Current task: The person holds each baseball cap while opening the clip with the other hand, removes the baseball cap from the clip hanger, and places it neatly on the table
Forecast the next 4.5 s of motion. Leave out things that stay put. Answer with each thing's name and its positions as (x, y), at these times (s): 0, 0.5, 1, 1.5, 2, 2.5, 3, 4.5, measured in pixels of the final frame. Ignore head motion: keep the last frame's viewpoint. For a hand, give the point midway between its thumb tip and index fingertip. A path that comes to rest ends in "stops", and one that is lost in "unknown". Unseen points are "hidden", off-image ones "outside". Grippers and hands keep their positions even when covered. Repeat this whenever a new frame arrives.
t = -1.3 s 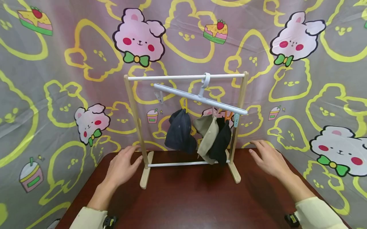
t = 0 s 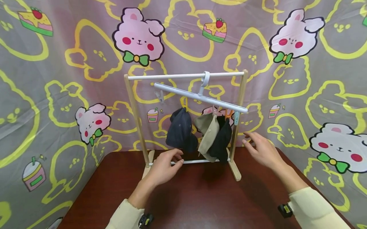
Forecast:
black baseball cap: (221, 139) (221, 139) (221, 139) (221, 139) (220, 140) (217, 141) (214, 141) (214, 145)
left hand: (183, 158) (195, 159) (209, 159) (212, 155) (211, 150) (207, 150) (204, 149) (203, 152)
right hand: (243, 137) (241, 136) (240, 134) (237, 133) (234, 130) (233, 125) (229, 121) (225, 118)

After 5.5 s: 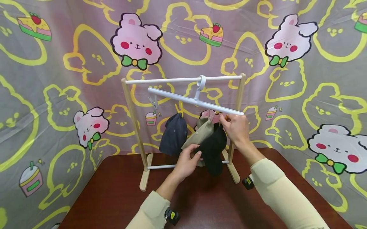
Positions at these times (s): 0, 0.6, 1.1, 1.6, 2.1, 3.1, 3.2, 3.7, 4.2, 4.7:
black baseball cap: (213, 149) (209, 162) (208, 167) (210, 173) (211, 178) (214, 194) (214, 196) stops
left hand: (202, 151) (195, 154) (193, 158) (193, 168) (191, 179) (190, 208) (189, 211) (184, 201) (179, 187) (183, 174)
right hand: (224, 121) (224, 121) (226, 118) (233, 116) (232, 116) (233, 117) (233, 116) (234, 117) (235, 118) (238, 118)

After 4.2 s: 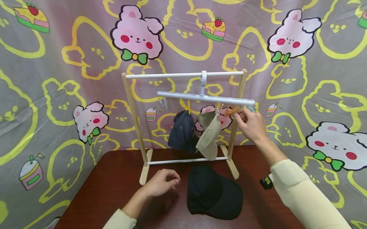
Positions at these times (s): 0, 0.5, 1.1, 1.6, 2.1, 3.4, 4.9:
beige baseball cap: (209, 134) (209, 134) (209, 134) (214, 134) (217, 137) (214, 138) (210, 140)
left hand: (179, 182) (184, 170) (194, 152) (209, 147) (205, 149) (200, 148) (196, 147)
right hand: (236, 115) (239, 115) (234, 117) (227, 116) (223, 114) (219, 111) (217, 113)

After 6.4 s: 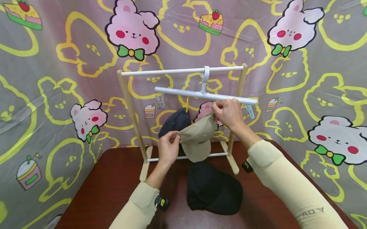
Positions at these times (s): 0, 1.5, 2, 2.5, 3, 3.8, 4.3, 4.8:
beige baseball cap: (198, 136) (189, 151) (185, 157) (181, 164) (178, 172) (176, 176) stops
navy baseball cap: (175, 124) (175, 124) (175, 124) (175, 124) (175, 124) (162, 130) (166, 128) (170, 125)
left hand: (179, 134) (170, 151) (167, 160) (170, 180) (171, 198) (156, 146) (161, 134) (167, 135)
right hand: (218, 109) (221, 106) (222, 105) (221, 104) (220, 105) (219, 106) (216, 107) (209, 106)

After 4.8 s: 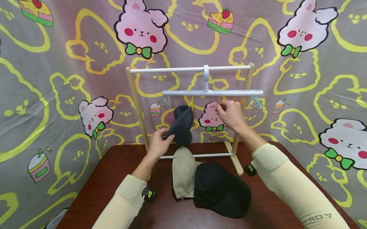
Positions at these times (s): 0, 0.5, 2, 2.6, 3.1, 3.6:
navy baseball cap: (181, 126) (186, 124) (181, 126) (179, 129) (175, 138) (159, 141)
left hand: (173, 134) (183, 135) (178, 139) (167, 133) (159, 134) (146, 142)
right hand: (216, 106) (208, 104) (189, 106) (193, 106) stops

